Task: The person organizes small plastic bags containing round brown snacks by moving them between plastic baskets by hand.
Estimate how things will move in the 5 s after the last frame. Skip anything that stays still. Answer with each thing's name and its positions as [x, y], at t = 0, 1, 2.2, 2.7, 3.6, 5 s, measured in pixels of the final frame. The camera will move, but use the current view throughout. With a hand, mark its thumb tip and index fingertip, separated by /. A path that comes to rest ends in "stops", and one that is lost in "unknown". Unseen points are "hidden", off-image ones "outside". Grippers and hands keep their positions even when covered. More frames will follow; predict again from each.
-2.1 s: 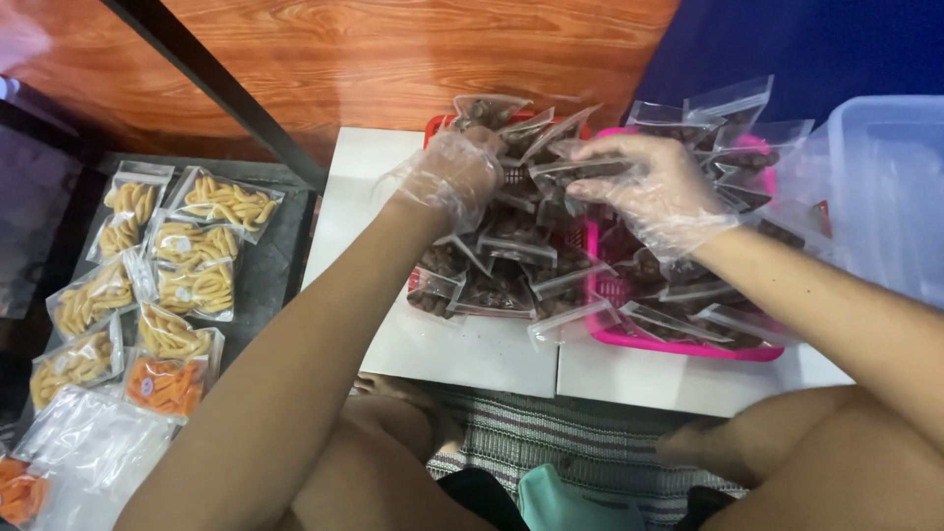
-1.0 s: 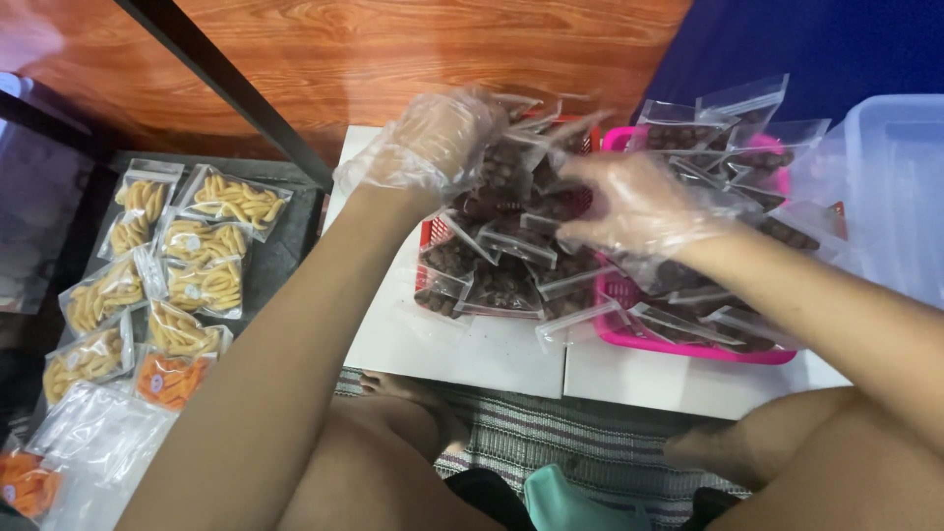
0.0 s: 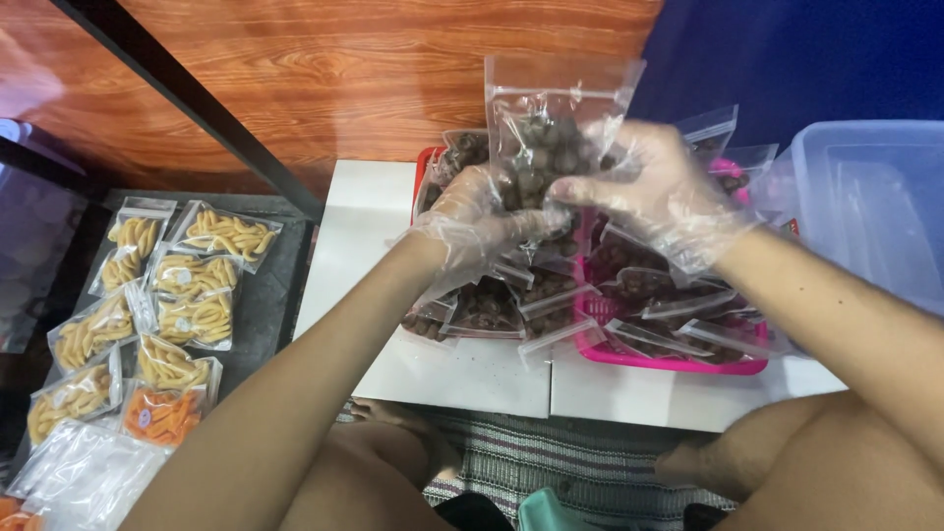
clear bag of round brown snacks: [549, 148] [499, 138] [483, 201] [488, 210] [478, 211] [482, 226]
clear bag of round brown snacks: hidden hidden hidden [431, 185] [417, 199] [453, 176]
left hand: [576, 223]/[570, 193] [511, 187]/[503, 125] [443, 203]/[450, 177] [439, 193]/[445, 181] [420, 182]/[415, 193] [445, 153]/[443, 142]
right hand: [553, 189]/[567, 132] [508, 173]/[486, 93] [488, 243]/[488, 222] [511, 228]/[518, 233] [511, 232]/[515, 234] [501, 230]/[512, 208]

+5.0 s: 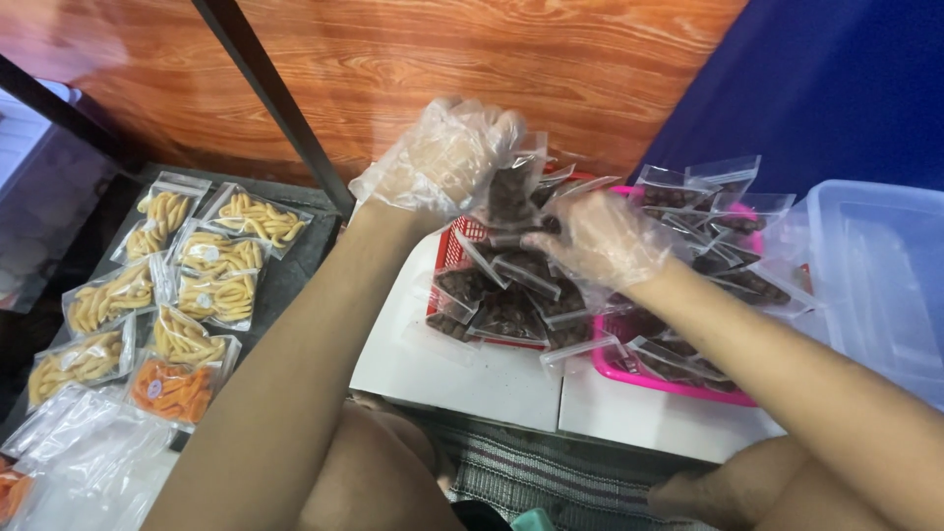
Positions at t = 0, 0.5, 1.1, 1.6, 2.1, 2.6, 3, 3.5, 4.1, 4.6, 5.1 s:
clear bag of round brown snacks: [510, 186] [564, 193] [632, 196] [656, 218] [541, 133] [461, 175] [439, 200] [462, 253] [491, 265] [500, 269] [525, 275]
clear bag of round brown snacks: hidden hidden hidden hidden hidden hidden hidden hidden [542, 229] [520, 207] [598, 182]
left hand: [506, 164]/[506, 154] [575, 133]/[558, 130] [665, 227]/[650, 188] [670, 245]/[656, 204] [556, 162]/[540, 112] [470, 203]/[468, 168] [456, 232]/[467, 197] [481, 258]/[490, 224] [492, 251]/[495, 233] [499, 268]/[510, 255] [581, 244]/[560, 170]
right hand: [538, 244]/[549, 225] [547, 260]/[543, 232] [613, 257]/[621, 241] [635, 214]/[633, 219] [645, 180]/[620, 168] [476, 305]/[499, 262] [537, 256]/[527, 271] [527, 292]/[515, 249] [565, 235]/[558, 221] [535, 204]/[541, 219] [635, 147]/[626, 162]

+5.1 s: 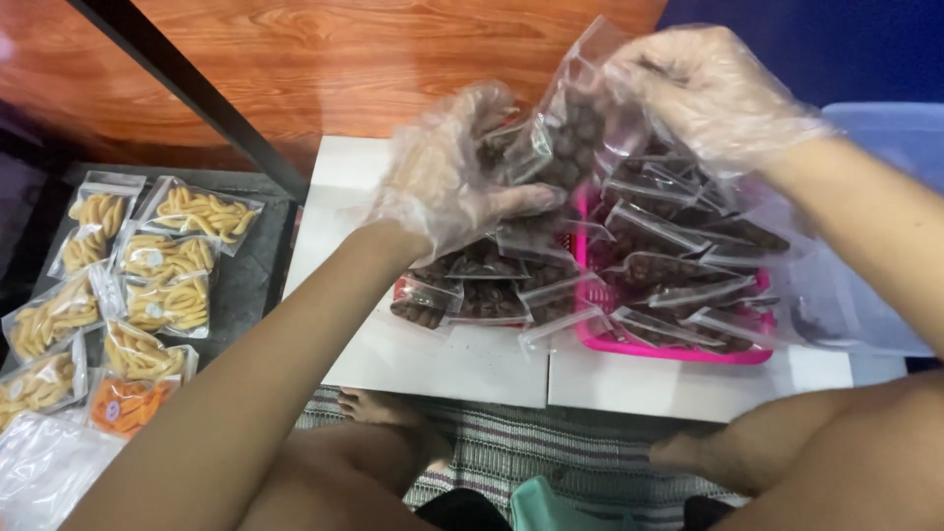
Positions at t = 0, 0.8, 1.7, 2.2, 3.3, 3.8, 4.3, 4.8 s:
clear bag of round brown snacks: [563, 130] [600, 184] [609, 186] [589, 166] [621, 139] [564, 122] [492, 160] [508, 179]
left hand: [549, 207]/[517, 119] [651, 226]/[626, 207] [628, 221]/[602, 190] [619, 172]/[604, 157] [682, 210]/[650, 153] [565, 173]/[574, 118] [427, 207]/[447, 183] [451, 166]/[455, 159]
right hand: [606, 80]/[596, 101] [581, 179]/[582, 170] [655, 152]/[618, 160] [587, 195]/[582, 198] [613, 117]/[611, 145] [565, 128]/[573, 90] [502, 164]/[517, 131] [503, 207]/[495, 165]

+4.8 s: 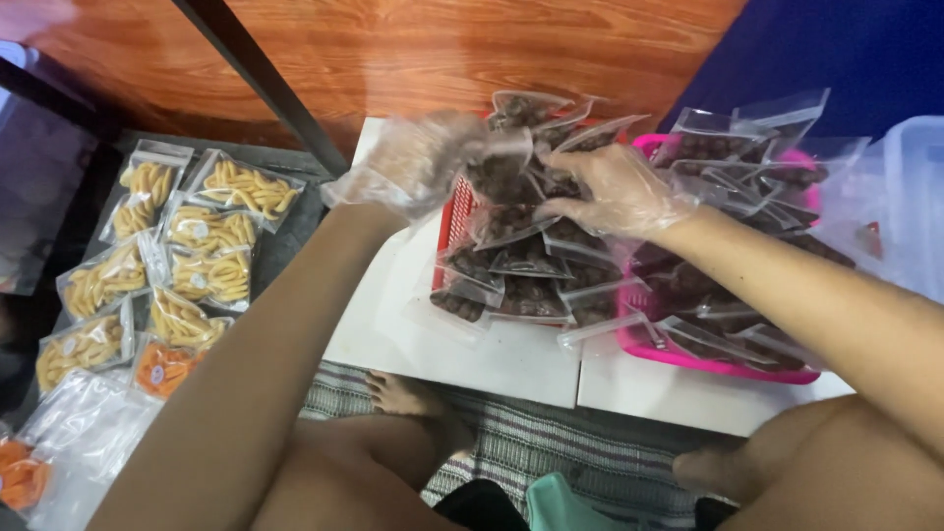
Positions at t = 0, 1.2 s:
clear bag of round brown snacks: [494, 170] [624, 144]
left hand: [504, 170]/[508, 163] [674, 183]/[659, 123]
right hand: [550, 213]/[545, 170] [589, 205]/[601, 184]

